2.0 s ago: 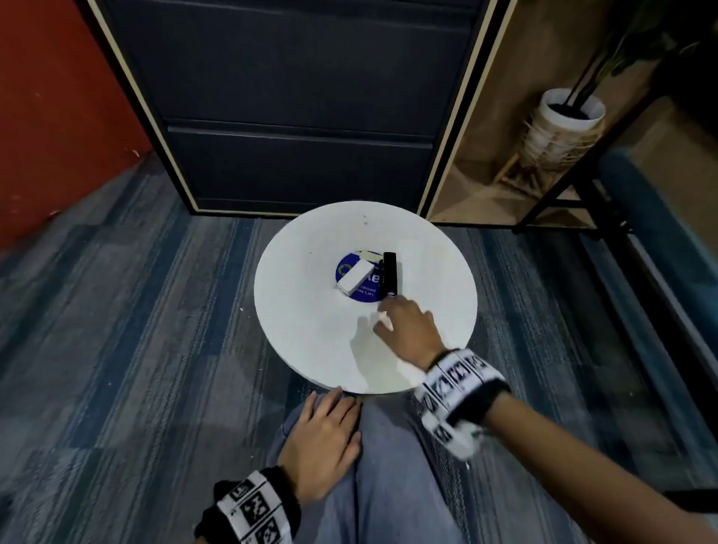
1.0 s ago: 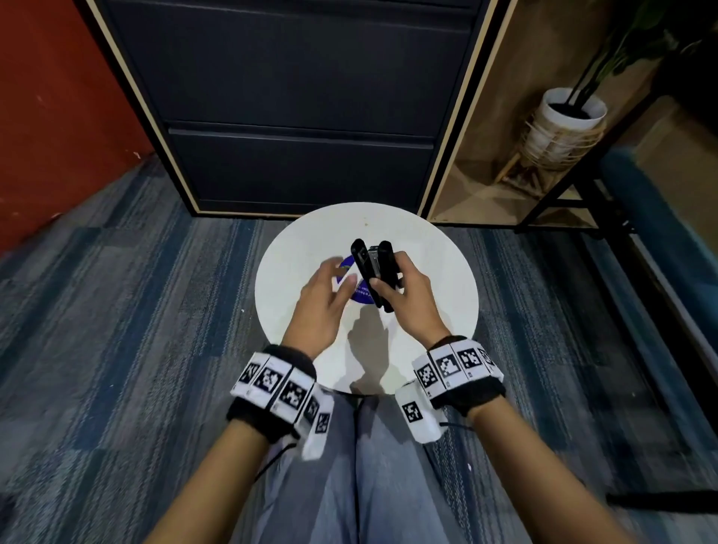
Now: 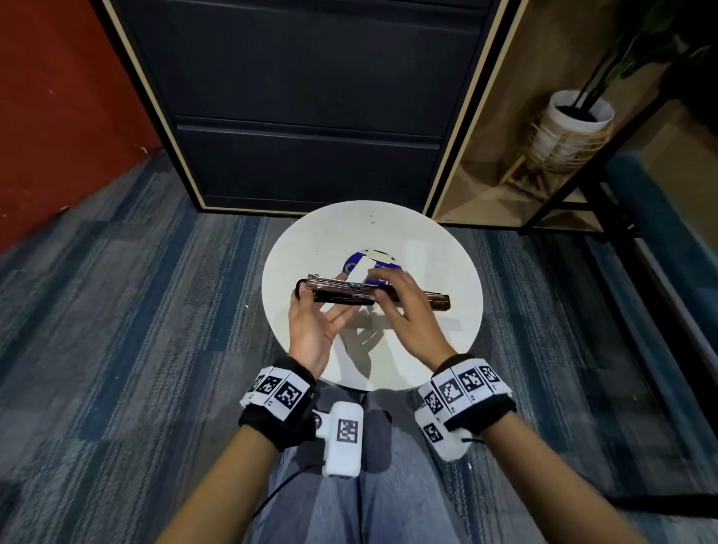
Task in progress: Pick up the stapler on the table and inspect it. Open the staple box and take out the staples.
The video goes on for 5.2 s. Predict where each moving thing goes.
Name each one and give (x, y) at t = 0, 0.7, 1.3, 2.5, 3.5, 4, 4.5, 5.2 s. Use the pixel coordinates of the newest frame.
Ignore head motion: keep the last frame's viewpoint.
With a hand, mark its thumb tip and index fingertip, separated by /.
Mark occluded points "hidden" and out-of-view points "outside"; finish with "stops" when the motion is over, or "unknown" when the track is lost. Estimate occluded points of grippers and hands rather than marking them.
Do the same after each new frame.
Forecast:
black stapler: (370, 294) (434, 286) (445, 300) stops
small white staple box: (360, 270) (360, 270) (355, 274) (353, 291) (360, 288) (358, 282) (360, 291) (375, 298)
left hand: (304, 283)/(323, 274) (332, 359)/(324, 325) (329, 360)/(327, 321) (358, 299)/(357, 285) (358, 295)/(358, 277) (353, 293)/(353, 264) (371, 303)/(374, 271) (366, 305)/(367, 284)
right hand: (380, 295)/(369, 275) (426, 290)/(425, 281) (376, 281)/(354, 258) (366, 292)/(368, 283) (385, 283)/(370, 282) (365, 280)/(365, 288) (374, 285)/(372, 275) (373, 309)/(375, 299)

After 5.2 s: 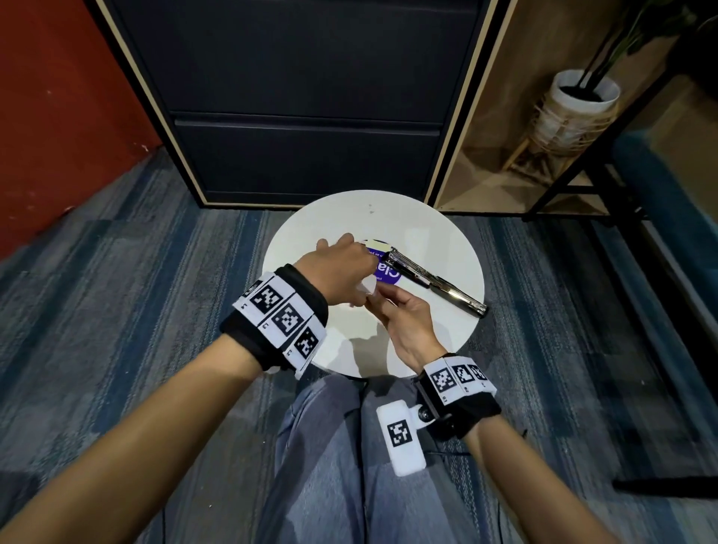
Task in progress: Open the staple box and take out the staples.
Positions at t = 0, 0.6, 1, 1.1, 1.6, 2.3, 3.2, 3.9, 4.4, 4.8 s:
small white staple box: (367, 284) (365, 274) (361, 265) (354, 263) (352, 280) (351, 276) (350, 272) stops
silver strip of staples: hidden hidden (371, 277) (374, 272) (381, 264) (399, 274) hidden hidden hidden hidden
left hand: (363, 294)/(364, 273) (369, 276)/(384, 255) (366, 273)/(374, 251) (362, 268)/(366, 248) (358, 284)/(357, 257) (361, 286)/(350, 269) (362, 280)/(360, 258) (357, 277)/(349, 258) (369, 276)/(361, 263) (360, 274)/(359, 250)
right hand: (371, 297)/(373, 287) (369, 287)/(368, 284) (378, 277)/(373, 273) (386, 267)/(380, 265) (395, 249)/(389, 253) (414, 251)/(397, 257) (366, 266)/(361, 263) (359, 271)/(360, 258) (367, 271)/(366, 254) (361, 269)/(356, 248)

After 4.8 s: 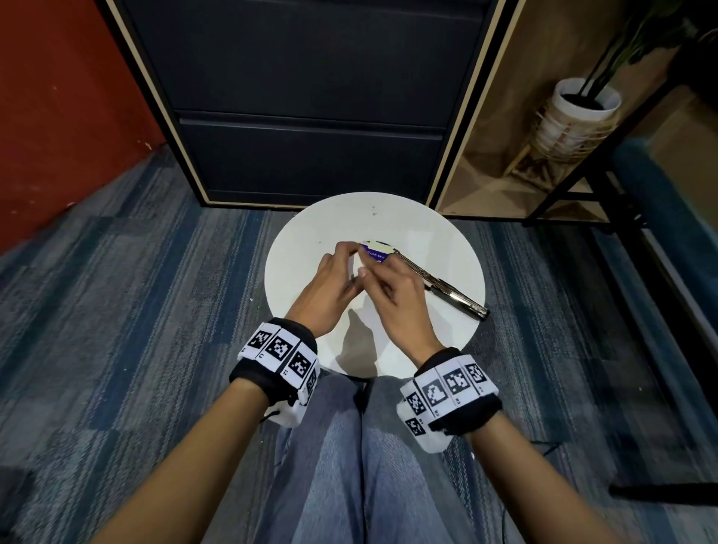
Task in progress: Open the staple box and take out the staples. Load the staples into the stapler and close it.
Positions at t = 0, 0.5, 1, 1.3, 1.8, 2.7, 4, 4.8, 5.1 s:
black stapler: (441, 287) (435, 284) (398, 296) (383, 308) (377, 308) (379, 309) (376, 310) (356, 308) (356, 309)
small white staple box: (357, 267) (363, 323) (357, 331) stops
silver strip of staples: hidden hidden hidden hidden (365, 270) (350, 302) hidden hidden hidden
left hand: (364, 274)/(363, 251) (356, 328)/(375, 316) (345, 301)/(345, 280) (342, 305)/(344, 306) (363, 268)/(363, 267) (337, 325)/(336, 311) stops
right hand: (365, 270)/(360, 249) (423, 300)/(437, 282) (403, 306)/(402, 292) (394, 311)/(386, 285) (362, 276)/(374, 237) (357, 309)/(353, 301) (374, 318)/(368, 301) (361, 302)/(351, 298) (362, 308)/(356, 301)

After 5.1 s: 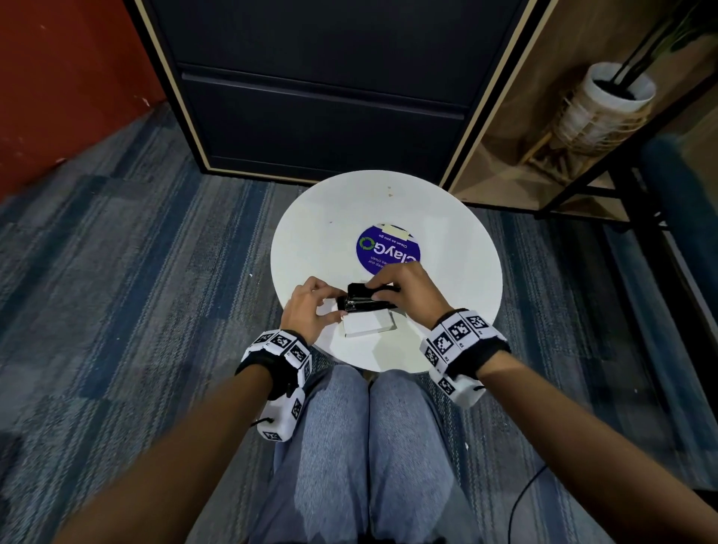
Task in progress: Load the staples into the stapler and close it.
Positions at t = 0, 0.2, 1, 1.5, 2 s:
black stapler: (368, 297) (361, 300) (421, 269) (439, 266) (430, 260)
small white staple box: (368, 323) (368, 323) (367, 325) (376, 286) (375, 259)
left hand: (345, 311)/(344, 293) (345, 313)/(342, 296) (353, 341)/(354, 316) (386, 308)/(359, 295) (395, 272)/(361, 260)
right hand: (376, 297)/(369, 289) (373, 300)/(367, 295) (430, 278)/(431, 260) (435, 273)/(447, 253) (422, 266)/(436, 250)

